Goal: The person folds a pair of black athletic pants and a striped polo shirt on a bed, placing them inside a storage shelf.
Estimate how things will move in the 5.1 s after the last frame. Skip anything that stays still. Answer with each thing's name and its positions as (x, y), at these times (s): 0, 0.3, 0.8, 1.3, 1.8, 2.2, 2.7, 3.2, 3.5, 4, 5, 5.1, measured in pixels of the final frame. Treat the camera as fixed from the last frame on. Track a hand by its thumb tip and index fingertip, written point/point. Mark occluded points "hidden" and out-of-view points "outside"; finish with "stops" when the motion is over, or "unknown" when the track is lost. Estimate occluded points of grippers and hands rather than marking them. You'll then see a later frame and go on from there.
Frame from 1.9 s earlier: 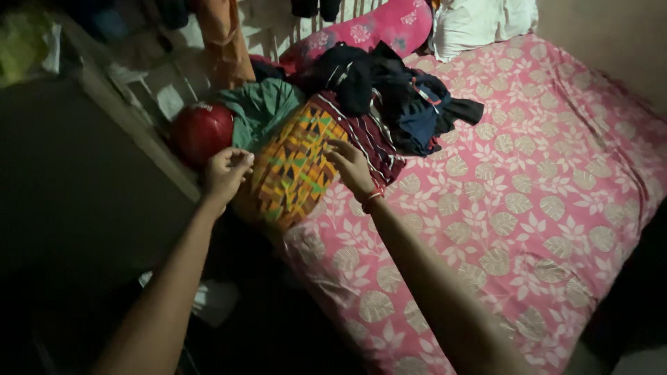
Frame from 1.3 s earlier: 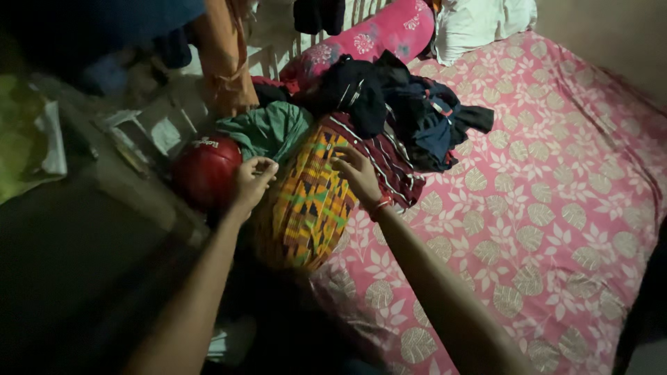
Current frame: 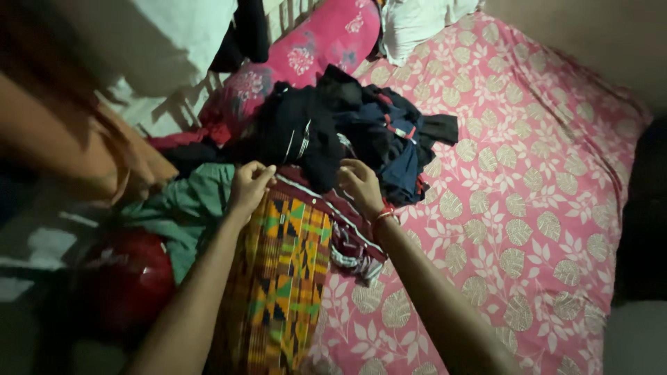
black athletic pants with white pattern: (297, 133) (297, 133) (298, 134) (296, 135) (328, 150) (348, 178) (396, 196) (412, 190) (377, 204) (365, 191) (369, 217) (368, 241)
left hand: (273, 167)/(272, 178) (275, 149)/(273, 162) (312, 149)/(269, 134) (299, 135)/(281, 128) (346, 155)/(357, 142) (324, 192)/(326, 198) (342, 170)/(355, 169) (315, 265)/(300, 266) (334, 166)/(362, 173) (351, 128)/(361, 119) (347, 191)/(338, 177) (353, 221)/(348, 206)
right hand: (344, 170)/(342, 164) (349, 155)/(345, 152) (372, 158)/(365, 158) (370, 163)/(365, 162) (351, 148)/(343, 158) (369, 169)/(355, 172) (422, 169)/(406, 169) (475, 148)/(460, 144) (425, 163)/(410, 162) (452, 155)/(421, 153) (457, 195)/(457, 196) (458, 244)/(463, 240)

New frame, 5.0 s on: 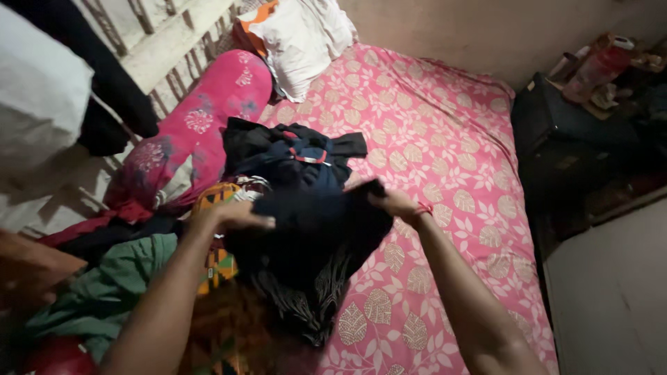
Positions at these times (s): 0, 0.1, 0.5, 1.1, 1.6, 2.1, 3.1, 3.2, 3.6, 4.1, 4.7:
black athletic pants with white pattern: (307, 245) (314, 267) (358, 258) (380, 224) (367, 227) (365, 231) (370, 225) (369, 225) (368, 228) (368, 223) (371, 232)
left hand: (267, 228)/(259, 216) (278, 255)/(274, 241) (325, 184)/(318, 171) (345, 168)/(339, 148) (338, 222)/(324, 222) (326, 229)/(321, 233) (334, 252)/(331, 260) (327, 249)/(326, 261) (293, 255)/(288, 259) (324, 232)/(315, 216) (310, 220)/(308, 207)
right hand: (369, 202)/(372, 202) (384, 245)/(390, 240) (416, 197)/(417, 201) (438, 194)/(454, 190) (401, 231)/(413, 225) (408, 242)/(409, 249) (380, 263)/(373, 264) (390, 273)/(388, 278) (403, 324)/(412, 331) (413, 246)/(438, 240) (433, 257)/(439, 261)

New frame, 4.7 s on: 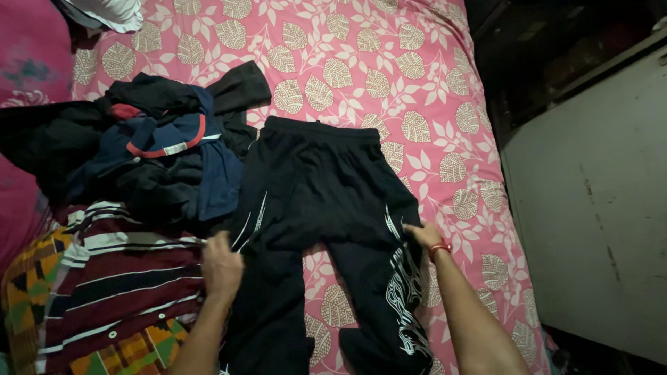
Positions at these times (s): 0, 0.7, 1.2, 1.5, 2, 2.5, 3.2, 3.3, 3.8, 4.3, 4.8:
black athletic pants with white pattern: (323, 231) (299, 224) (290, 239) (280, 238) (281, 251) (275, 241) (273, 252) (271, 251) (275, 250) (281, 255) (323, 241)
left hand: (232, 254)/(222, 235) (248, 218)/(262, 225) (264, 231)/(262, 245) (283, 239)/(252, 233) (263, 283)/(264, 279) (274, 246)/(268, 265) (219, 269)/(205, 256) (236, 271)/(217, 268) (236, 265)/(226, 270) (247, 256)/(264, 277) (259, 185)/(248, 195)
right hand: (407, 232)/(414, 231) (267, 239)/(259, 214) (338, 290)/(343, 287) (265, 316)/(276, 304) (300, 279)/(305, 280) (284, 265)/(285, 272) (304, 268)/(309, 263) (298, 271)/(300, 270) (288, 278)/(286, 285) (299, 261)/(293, 269) (369, 188)/(365, 196)

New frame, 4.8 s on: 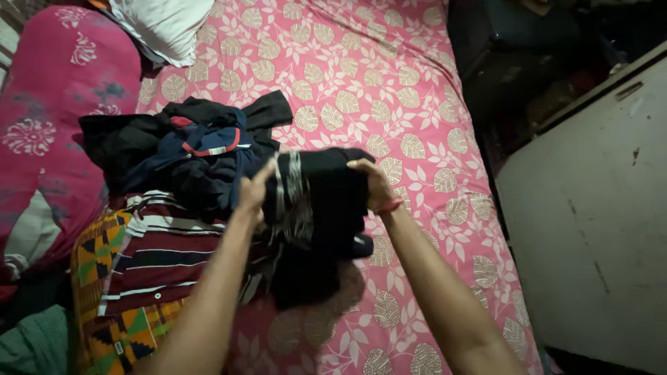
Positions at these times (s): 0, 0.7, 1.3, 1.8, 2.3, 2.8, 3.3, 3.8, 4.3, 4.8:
black athletic pants with white pattern: (318, 208) (321, 165) (325, 189) (328, 113) (326, 166) (320, 212) (320, 228) (319, 204) (317, 170) (315, 178)
left hand: (271, 163)/(261, 177) (266, 125)/(266, 114) (265, 149)/(250, 128) (266, 41)/(265, 28) (289, 199)/(276, 176) (284, 279)/(260, 258) (282, 281)/(264, 287) (276, 221)/(262, 201) (281, 145)/(259, 119) (289, 201)/(275, 204)
right hand: (353, 162)/(350, 167) (378, 124)/(365, 123) (377, 153)/(366, 155) (405, 59)/(395, 56) (373, 189)/(371, 191) (360, 264)/(359, 257) (361, 267)/(364, 270) (358, 203)/(356, 209) (366, 141)/(386, 132) (355, 197)/(361, 205)

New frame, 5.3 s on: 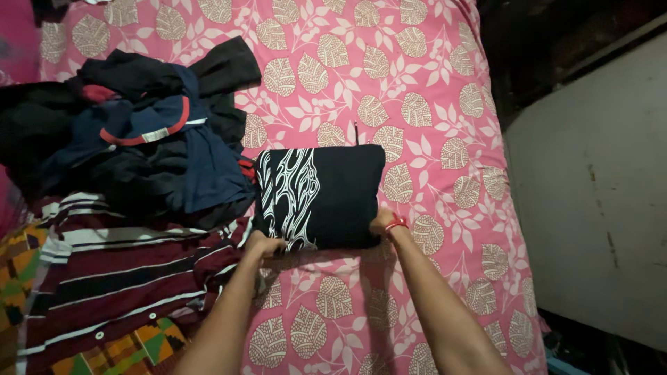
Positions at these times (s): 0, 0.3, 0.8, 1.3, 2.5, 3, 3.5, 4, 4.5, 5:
black athletic pants with white pattern: (318, 198) (319, 200) (356, 194) (391, 213) stops
maroon striped polo shirt: (130, 276) (130, 276) (130, 276) (130, 276) (172, 280) (191, 328) (232, 294) (234, 344) (279, 291) outside
left hand: (286, 243)/(267, 239) (279, 217)/(268, 213) (327, 224)/(317, 212) (330, 235)/(331, 205) (240, 294)/(235, 282) (285, 371)/outside (238, 304)/(239, 303) (236, 326)/(240, 292) (233, 300)/(207, 283) outside
right hand: (376, 237)/(380, 229) (358, 195)/(370, 193) (392, 205)/(395, 188) (340, 213)/(353, 181) (286, 288)/(293, 270) (295, 270)/(294, 275) (277, 270)/(262, 263) (264, 345)/(252, 346) (352, 227)/(341, 217) (415, 282)/(395, 297)

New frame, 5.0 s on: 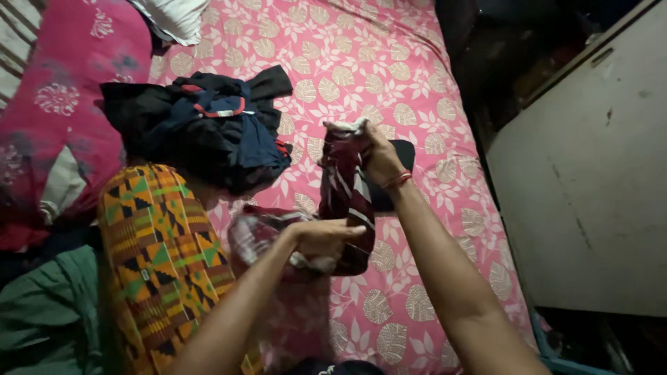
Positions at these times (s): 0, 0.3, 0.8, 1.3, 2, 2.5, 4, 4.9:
maroon striped polo shirt: (336, 214) (329, 234) (304, 223) (292, 199) (287, 214) (297, 232) (258, 182) (278, 205)
left hand: (360, 228)/(362, 235) (324, 214)/(320, 212) (256, 157)/(259, 156) (207, 142)/(202, 140) (258, 173)/(244, 155) (307, 181)/(311, 177) (154, 124)/(147, 134) (190, 215)/(206, 206)
right hand: (367, 120)/(358, 127) (372, 142)/(356, 151) (345, 189)/(340, 167) (363, 146)/(358, 151) (308, 155)/(297, 136) (315, 162)/(315, 148) (360, 145)/(365, 143) (343, 173)/(345, 179)

